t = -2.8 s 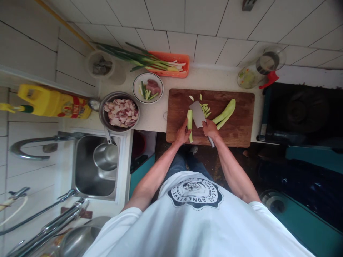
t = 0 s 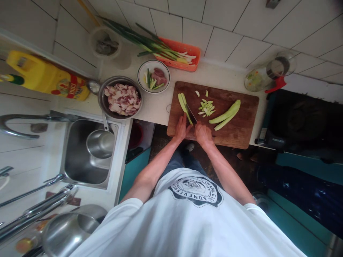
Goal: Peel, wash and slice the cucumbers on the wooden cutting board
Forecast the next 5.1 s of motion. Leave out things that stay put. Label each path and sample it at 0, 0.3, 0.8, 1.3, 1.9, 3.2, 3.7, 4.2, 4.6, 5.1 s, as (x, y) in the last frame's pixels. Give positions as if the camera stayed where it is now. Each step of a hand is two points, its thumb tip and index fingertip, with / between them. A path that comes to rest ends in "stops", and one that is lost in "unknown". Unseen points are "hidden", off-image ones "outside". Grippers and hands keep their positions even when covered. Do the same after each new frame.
steel cleaver: (191, 116) (192, 117) (194, 123) (199, 130) (201, 131) (207, 132) (206, 133) (206, 134) (208, 134) (208, 137)
peeled cucumber strip: (186, 110) (186, 110) (185, 110) (181, 111) (180, 110) (189, 125) (187, 124) (187, 124) (188, 122) (188, 122)
left hand: (191, 125)/(186, 112) (191, 126)/(187, 113) (192, 126)/(188, 112) (186, 110)/(180, 102) (182, 107)/(182, 108) (187, 126)/(188, 126) (184, 126)/(188, 124) (182, 124)/(188, 123) (188, 117)/(192, 115) (187, 103)/(190, 101)
right hand: (197, 126)/(199, 125) (198, 129)/(199, 126) (200, 137)/(201, 133) (206, 142)/(206, 143) (205, 141)/(205, 143) (209, 145)/(207, 145) (208, 145)/(206, 145) (208, 145)/(207, 145) (209, 145)/(207, 145) (209, 148)/(207, 150)

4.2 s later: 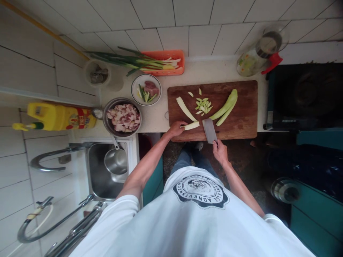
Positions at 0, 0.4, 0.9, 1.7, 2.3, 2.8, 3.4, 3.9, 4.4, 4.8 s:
steel cleaver: (210, 131) (211, 132) (212, 134) (211, 131) (211, 127) (204, 125) (189, 120) stops
thick peeled cucumber strip: (185, 110) (185, 109) (183, 103) (180, 94) stops
left hand: (183, 128)/(189, 126) (187, 120)/(191, 117) (183, 107)/(186, 104) (190, 127)/(192, 123) (184, 127)/(185, 125) (191, 131)/(191, 133) (185, 120)/(180, 118) (185, 120)/(181, 117) (186, 122)/(181, 117) (192, 126)/(188, 120)
right hand: (214, 142)/(212, 142) (214, 143)/(213, 143) (215, 146)/(214, 147) (215, 142)/(214, 143) (217, 139)/(215, 140) (210, 135)/(210, 136) (200, 128)/(199, 127) stops

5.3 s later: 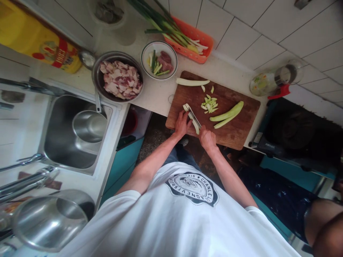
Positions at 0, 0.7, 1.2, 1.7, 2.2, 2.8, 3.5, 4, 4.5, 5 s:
steel cleaver: (195, 117) (197, 121) (200, 132) (205, 130) (208, 138) (203, 131) (200, 128) (199, 127) (201, 126) (201, 123)
left hand: (192, 120)/(190, 111) (192, 121)/(193, 112) (192, 121)/(193, 112) (189, 121)/(191, 115) (191, 117)/(195, 111) (184, 113)/(182, 111) (178, 109)/(180, 107) (178, 106)/(179, 105) (182, 115)/(185, 112) (181, 116)/(183, 114)
right hand: (203, 131)/(203, 130) (205, 137)/(204, 135) (206, 147)/(206, 147) (210, 141)/(210, 141) (210, 150)/(207, 151) (205, 143)/(202, 143) (201, 139)/(198, 140) (200, 139)/(197, 140) (201, 135)/(200, 140) (200, 131)/(200, 136)

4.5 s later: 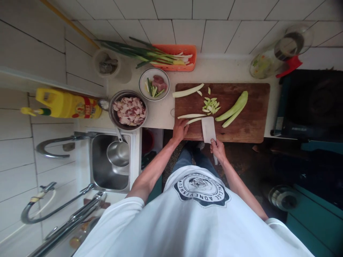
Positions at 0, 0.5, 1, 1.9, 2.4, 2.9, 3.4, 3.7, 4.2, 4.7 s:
steel cleaver: (208, 130) (207, 127) (206, 128) (200, 131) stops
right hand: (211, 138)/(211, 143) (209, 135)/(210, 140) (207, 136)/(209, 140) (203, 138)/(204, 143) stops

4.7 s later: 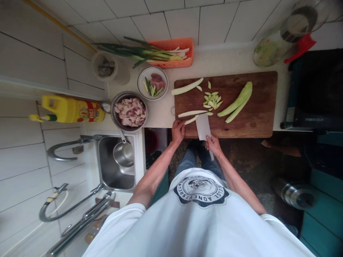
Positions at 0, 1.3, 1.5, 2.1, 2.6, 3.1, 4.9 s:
steel cleaver: (203, 127) (201, 128) (197, 130) (195, 130) (192, 132) hidden (205, 130)
left hand: (184, 124)/(186, 122) (184, 124)/(186, 122) (183, 124)/(186, 122) (182, 125)/(185, 123) (182, 124)/(185, 124) (180, 125)/(182, 125) (186, 116)/(187, 113)
right hand: (205, 135)/(207, 140) (203, 136)/(205, 142) (200, 138)/(202, 143) (198, 139)/(200, 144) (196, 139)/(198, 145) unknown

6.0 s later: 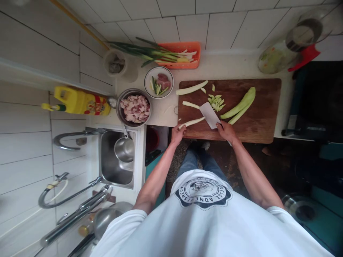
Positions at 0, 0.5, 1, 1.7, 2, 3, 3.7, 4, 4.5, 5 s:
steel cleaver: (210, 116) (217, 128) (208, 132) (204, 133) (202, 133) (200, 132) stops
left hand: (186, 124)/(186, 125) (190, 127)/(188, 123) (193, 125)/(195, 125) (193, 124)/(195, 124) (192, 124)/(195, 124) (192, 123)/(194, 124) (192, 124)/(193, 124) (186, 125)/(187, 123) stops
right hand: (216, 124)/(218, 128) (218, 139)/(216, 144) (208, 141)/(207, 145) (202, 141)/(202, 145) (201, 141)/(201, 145) stops

